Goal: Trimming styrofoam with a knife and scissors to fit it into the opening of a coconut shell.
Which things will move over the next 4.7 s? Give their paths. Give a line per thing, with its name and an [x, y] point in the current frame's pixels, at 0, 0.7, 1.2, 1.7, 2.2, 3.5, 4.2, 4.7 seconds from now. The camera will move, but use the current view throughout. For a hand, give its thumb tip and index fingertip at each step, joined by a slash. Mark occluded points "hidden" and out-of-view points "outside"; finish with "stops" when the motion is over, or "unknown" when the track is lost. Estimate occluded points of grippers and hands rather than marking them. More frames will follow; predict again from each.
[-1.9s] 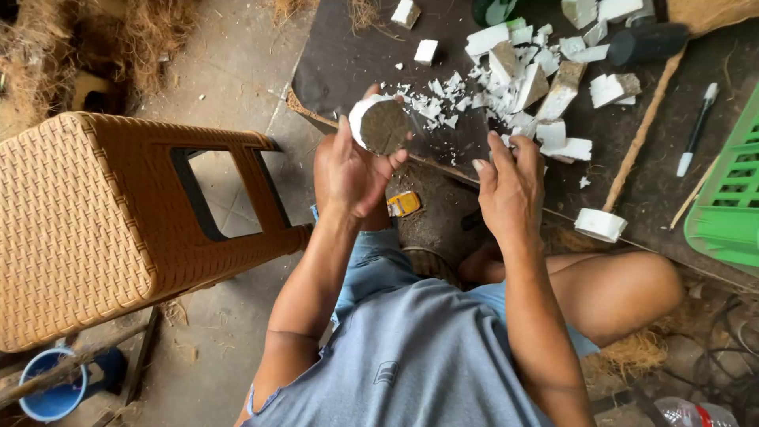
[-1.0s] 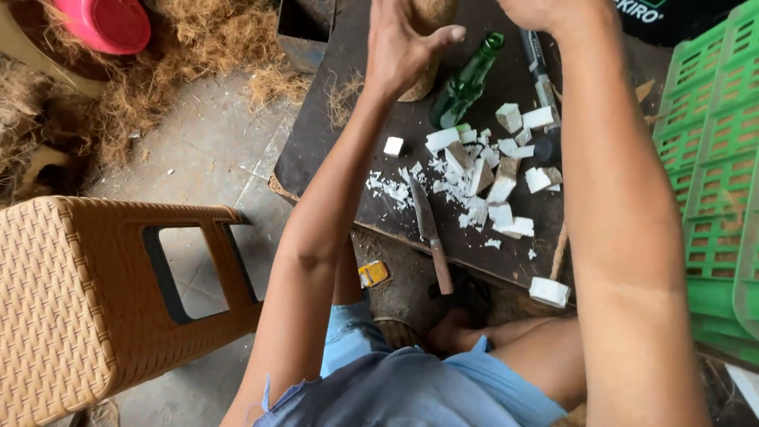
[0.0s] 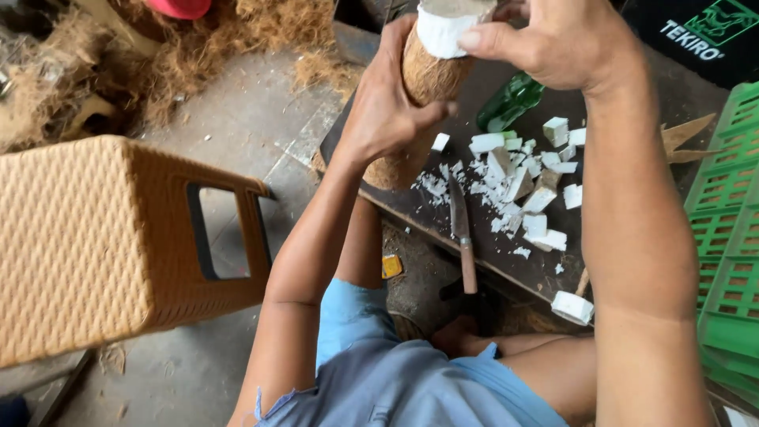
round styrofoam plug with a gray-brown face: [452, 26] [396, 116] [402, 122] [412, 130] [415, 141] [423, 158] [434, 168] [430, 177]
brown coconut-fiber vase: [417, 104] [382, 161] [386, 168] [386, 175] [398, 177] [402, 194] [409, 201] [407, 204]
left hand: [454, 106]/[421, 20] [416, 155]/[368, 103] [415, 159]/[371, 108] [421, 180]/[382, 115] [436, 177]/[381, 125] [429, 196]/[393, 140] [427, 208]/[402, 149] [439, 208]/[397, 146]
right hand: [465, 38]/outside [399, 146]/[419, 109] [408, 150]/[413, 113] [432, 152]/[430, 123] [414, 159]/[403, 111] [424, 176]/[401, 128] [435, 181]/[406, 137] [435, 208]/[398, 152]

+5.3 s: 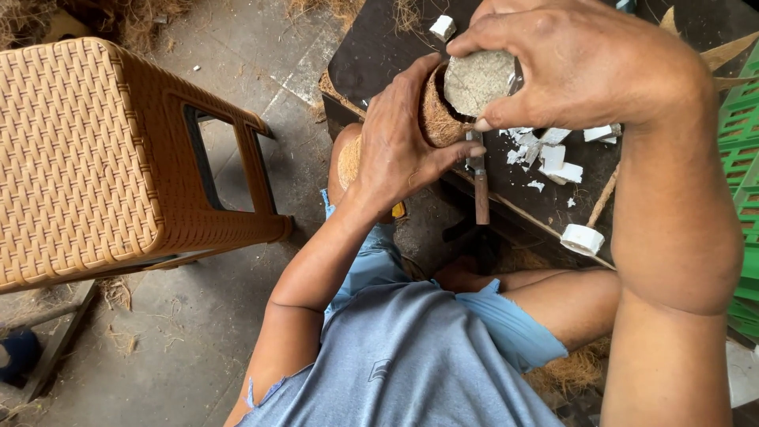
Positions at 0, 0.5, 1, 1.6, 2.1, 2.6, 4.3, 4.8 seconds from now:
round styrofoam plug with a gray-brown face: [479, 82] [454, 91] [456, 97] [560, 108] [608, 215] [593, 187] [597, 168] [612, 196]
brown coconut-fiber vase: [433, 122] [422, 125] [422, 128] [387, 69] [259, 26] hidden [410, 57] [402, 58]
left hand: [485, 150]/[437, 59] [482, 149]/[430, 64] [474, 142]/[429, 66] [428, 81]/[362, 16] [367, 74]/[384, 48] unknown
right hand: [490, 114]/[453, 44] [470, 121]/[453, 64] [455, 129]/[460, 75] [593, 130]/[581, 99] [635, 231]/[626, 199] [583, 196]/[612, 179] [584, 179]/[610, 152] [609, 225]/[647, 180]

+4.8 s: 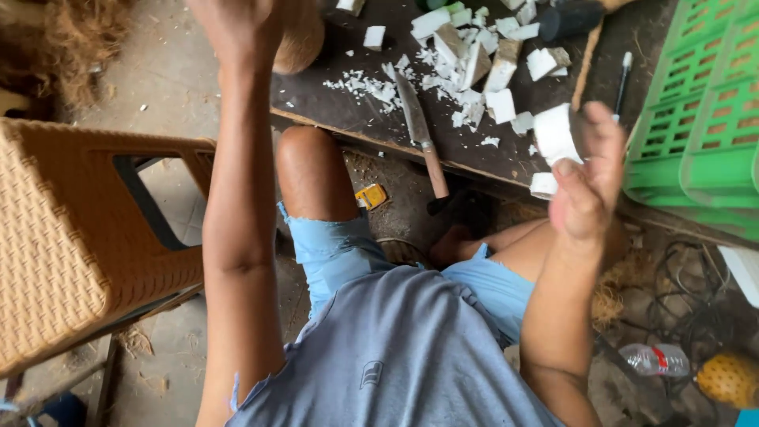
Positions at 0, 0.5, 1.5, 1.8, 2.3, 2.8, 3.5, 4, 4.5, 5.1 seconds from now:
round styrofoam plug with a gray-brown face: [559, 134] [469, 132] [393, 160] [362, 150] [380, 148] [423, 154] [398, 133] [410, 141] stops
brown coconut-fiber vase: [301, 45] [293, 49] [290, 63] stops
fiber leaf on a twine stem with a white foam base: [586, 65] [586, 65] [586, 65] [586, 65] [586, 65] [586, 65] [602, 99] [606, 109] [589, 104] [585, 104]
right hand: [560, 166]/[593, 106] [490, 157]/[487, 165] [393, 189]/[406, 138] [410, 181]/[417, 147] [503, 148]/[518, 126] [580, 147]/[586, 135] [571, 146]/[575, 135] [560, 132]/[566, 120] [551, 129]/[560, 114] [553, 133]/[563, 119]

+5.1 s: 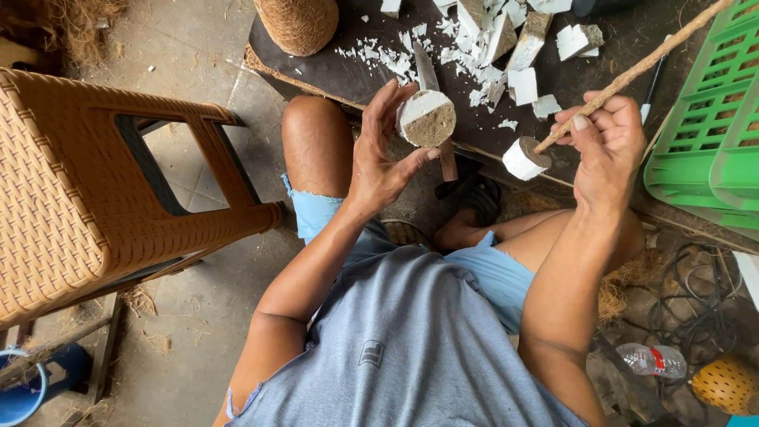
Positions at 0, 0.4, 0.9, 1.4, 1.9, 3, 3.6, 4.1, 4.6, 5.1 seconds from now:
round styrofoam plug with a gray-brown face: [426, 119] [422, 120] [385, 115] [375, 105] [388, 109] [439, 107] [442, 113] [440, 133] [442, 115] [438, 110]
knife with a wooden handle: [429, 83] [429, 83] [429, 83] [421, 105] [428, 110] [480, 124] [492, 123] [518, 126] [498, 113] [476, 116]
fiber leaf on a twine stem with a white foam base: [629, 77] [636, 75] [610, 79] stops
left hand: [437, 152]/[391, 84] [432, 153]/[391, 88] [381, 125]/[362, 99] [376, 118]/[354, 88] [391, 121]/[365, 94] [449, 123]/[434, 98] [450, 121]/[439, 100] [431, 147]/[437, 147] [446, 115]/[434, 96] [437, 109]/[431, 92]
right hand: [579, 116]/[591, 101] [605, 110]/[615, 91] [623, 112]/[644, 89] [444, 147]/[464, 111] [437, 145]/[447, 135] [471, 186]/[476, 157] [477, 193]/[477, 165] [500, 205]/[503, 177] [478, 193]/[481, 166] [465, 192]/[467, 167]

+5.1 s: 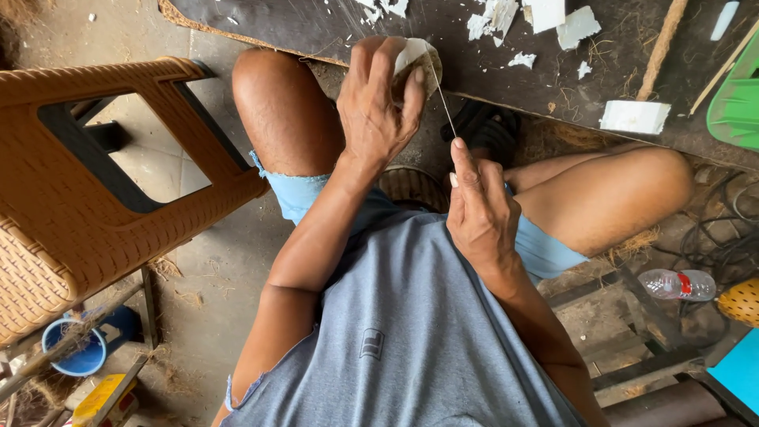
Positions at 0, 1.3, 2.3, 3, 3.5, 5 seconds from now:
round styrofoam plug with a gray-brown face: [416, 68] [417, 62] [426, 49] [426, 46] [426, 48] [421, 36]
knife with a wooden handle: [448, 116] [444, 99] [449, 86] [451, 99] [441, 55] [439, 31]
left hand: [414, 67]/[403, 43] [421, 57]/[404, 45] [433, 43]/[408, 35] [434, 40]/[408, 34] [431, 46]/[410, 37] [428, 36]/[413, 29]
right hand: [458, 173]/[459, 143] [454, 152]/[452, 126] [469, 143]/[462, 113] [468, 154]/[468, 123] [454, 116]/[455, 83] [455, 92]/[455, 58]

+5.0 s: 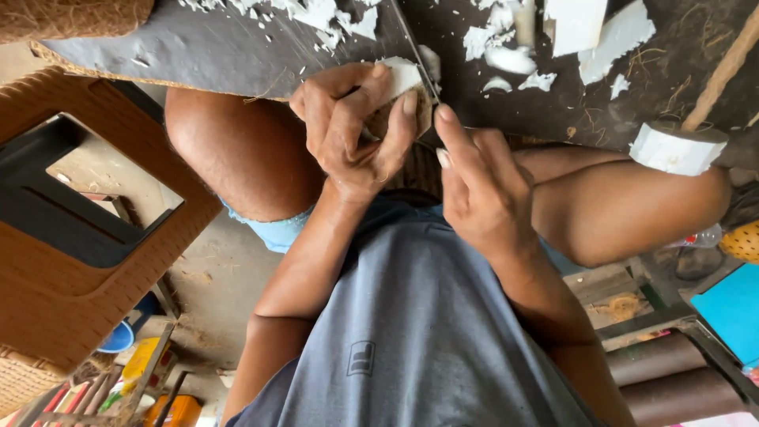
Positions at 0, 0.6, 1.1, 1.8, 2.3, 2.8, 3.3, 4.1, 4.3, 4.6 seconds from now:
round styrofoam plug with a gray-brown face: [398, 95] [413, 97] [413, 97] [420, 86] [420, 88] [432, 102] [434, 93] [444, 90] [445, 88] [440, 95]
knife with a wooden handle: [423, 71] [495, 91] [450, 130] [439, 83] [472, 98] [471, 128] [459, 101] [468, 111] [478, 113] [502, 124]
left hand: [408, 93]/[387, 87] [419, 101]/[403, 71] [430, 112]/[402, 71] [427, 111]/[397, 71] [429, 110]/[407, 70] [444, 125]/[423, 78] [442, 124]/[423, 88] [446, 123]/[433, 90] [448, 122]/[438, 83] [435, 125]/[435, 80]
right hand: [449, 148]/[446, 114] [498, 176]/[509, 138] [471, 204]/[471, 175] [453, 155]/[451, 124] [492, 177]/[486, 139] [483, 207]/[490, 175] [473, 173]/[476, 144] [476, 186]/[480, 153] [492, 190]/[490, 155] [507, 194]/[514, 165]

